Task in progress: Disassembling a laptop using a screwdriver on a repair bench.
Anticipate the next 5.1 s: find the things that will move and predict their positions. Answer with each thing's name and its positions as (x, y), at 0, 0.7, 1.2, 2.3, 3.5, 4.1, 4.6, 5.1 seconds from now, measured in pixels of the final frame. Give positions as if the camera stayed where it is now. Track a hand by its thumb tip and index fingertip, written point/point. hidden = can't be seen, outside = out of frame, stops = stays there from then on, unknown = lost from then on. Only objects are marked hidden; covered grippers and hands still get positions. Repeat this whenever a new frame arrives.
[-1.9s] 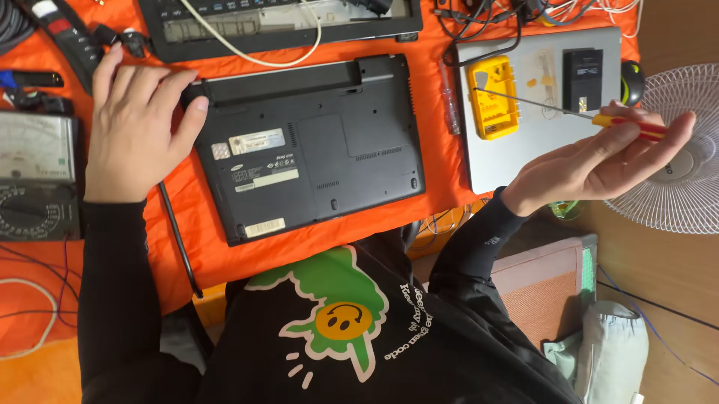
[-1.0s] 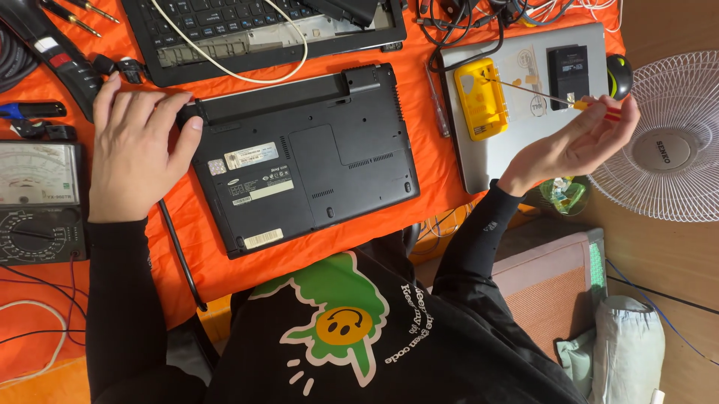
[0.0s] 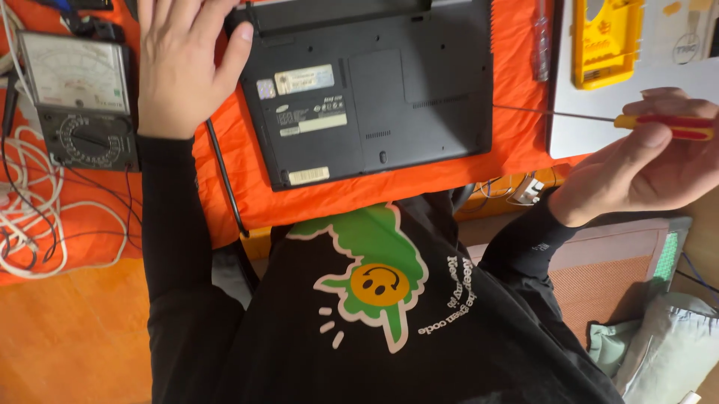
red and yellow screwdriver: (612, 120) (607, 60) (594, 54) (567, 59) (545, 85) (555, 62) (550, 72) (554, 60)
left hand: (232, 37)/(229, 9) (241, 34)/(229, 10) (233, 40)/(228, 12) (234, 27)/outside (213, 17)/outside outside (204, 0)/outside outside
right hand: (658, 125)/outside (664, 54)/outside (630, 50)/(683, 26) (585, 47)/(602, 52) (546, 97)/(571, 89) (581, 55)/(592, 59) (570, 73)/(593, 54) (577, 61)/(595, 45)

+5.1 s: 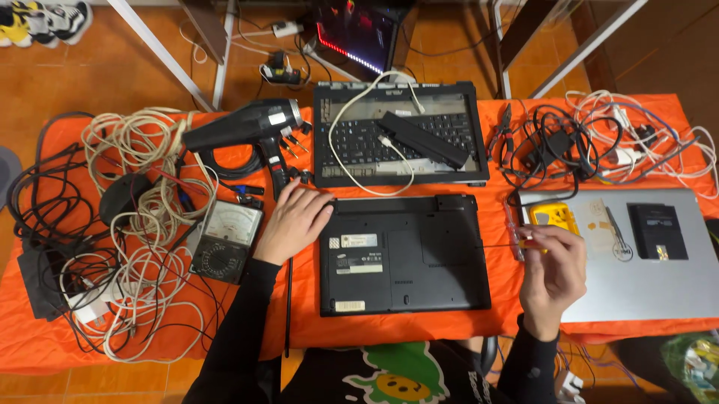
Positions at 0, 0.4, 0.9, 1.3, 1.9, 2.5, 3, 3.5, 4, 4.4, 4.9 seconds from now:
red and yellow screwdriver: (516, 245) (518, 244) (520, 244) (516, 240) (515, 239) (519, 240) (516, 243) (519, 237) (527, 239) (536, 245) (530, 247)
left hand: (330, 210)/(330, 196) (330, 208)/(330, 195) (331, 208)/(331, 194) (328, 208)/(329, 194) (338, 220)/(330, 194) (338, 221)/(330, 194) (338, 225)/(330, 198) (339, 229)/(331, 203) (342, 232)/(335, 207) stops
right hand: (530, 246)/(533, 237) (536, 244)/(539, 232) (527, 242)/(539, 232) (527, 237)/(531, 232) (520, 235)/(535, 232) (530, 238)/(546, 228) (529, 244)/(543, 233) (524, 237)/(540, 227) (534, 238)/(551, 225) (550, 244)/(573, 227) (542, 244)/(563, 230)

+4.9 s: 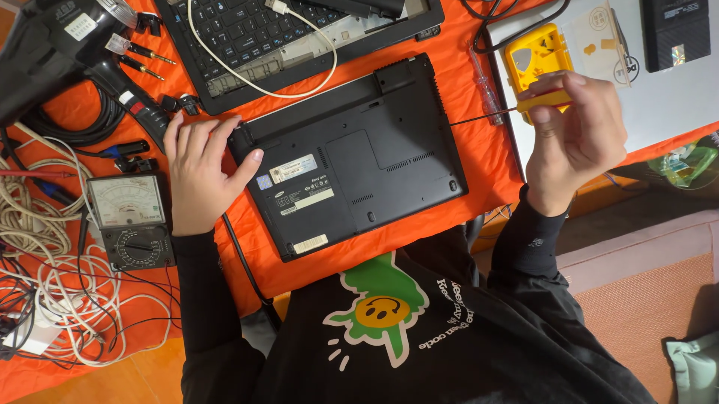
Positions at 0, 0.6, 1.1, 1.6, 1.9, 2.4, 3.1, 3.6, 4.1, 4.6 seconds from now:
red and yellow screwdriver: (513, 109) (563, 97) (677, 61) (667, 60) (676, 63) (676, 62) (520, 100) (465, 106) (461, 100) (443, 100)
right hand: (531, 98)/(567, 73) (601, 100)/(655, 64) outside (717, 62)/outside outside outside (562, 97)/(600, 69) (488, 100)/(515, 75) (480, 96)/(508, 71) (442, 99)/(468, 79)

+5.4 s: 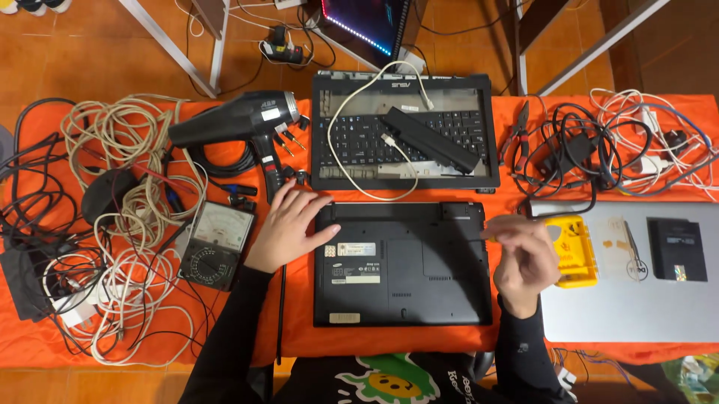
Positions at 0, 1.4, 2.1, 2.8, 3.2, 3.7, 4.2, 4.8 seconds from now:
left hand: (338, 229)/(329, 198) (334, 224)/(324, 193) (332, 224)/(323, 194) (320, 210)/(320, 196) (307, 205)/(307, 199) (312, 214)/(310, 204) stops
right hand: (507, 231)/(507, 234) (500, 233)/(515, 222) (475, 240)/(498, 230) (496, 233)/(511, 226) (499, 236)/(514, 231) (503, 239)/(519, 223) (497, 240)/(514, 220) (484, 240)/(509, 222)

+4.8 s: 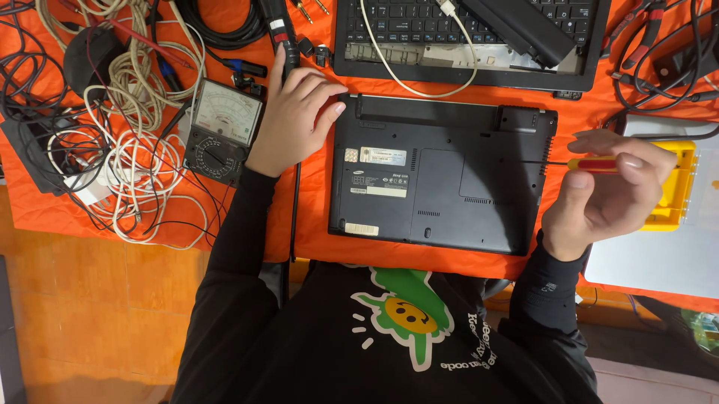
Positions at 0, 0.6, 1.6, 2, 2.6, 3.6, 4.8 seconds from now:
red and yellow screwdriver: (566, 164) (569, 162) (583, 149) (598, 149) (595, 152) outside (692, 177)
left hand: (344, 105)/(342, 92) (344, 109)/(341, 97) (359, 119)/(348, 90) (361, 118)/(351, 94) (358, 120)/(347, 97) (354, 124)/(344, 103) (360, 117)/(348, 95)
right hand: (576, 174)/(627, 154) (591, 171)/(636, 152) (599, 159)/(647, 139) (598, 155)/(647, 139) (587, 153)/(648, 138) outside outside

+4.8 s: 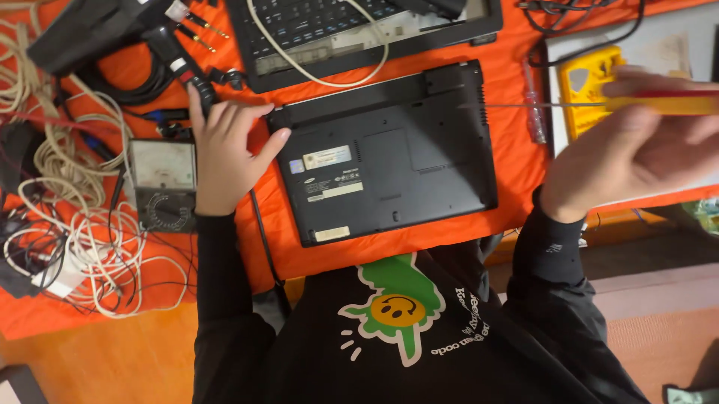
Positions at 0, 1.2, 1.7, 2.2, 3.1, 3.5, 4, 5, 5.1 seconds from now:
red and yellow screwdriver: (599, 104) (419, 103) (574, 23) (554, 26) (545, 22) (543, 20) (536, 11) (528, 31) (527, 31)
left hand: (285, 131)/(266, 113) (288, 134)/(266, 116) (289, 131)/(269, 113) (287, 133)/(269, 112) (284, 133)/(266, 112) (284, 131)/(266, 109) (444, 126)/(453, 86) (434, 114)/(448, 80) (433, 117)/(446, 82)
right hand: (655, 101)/(696, 95) (428, 103)/(453, 77) (601, 11)/outside (570, 6)/outside (538, 8)/outside (564, 6)/outside outside (540, 20)/(556, 4) (554, 16)/outside

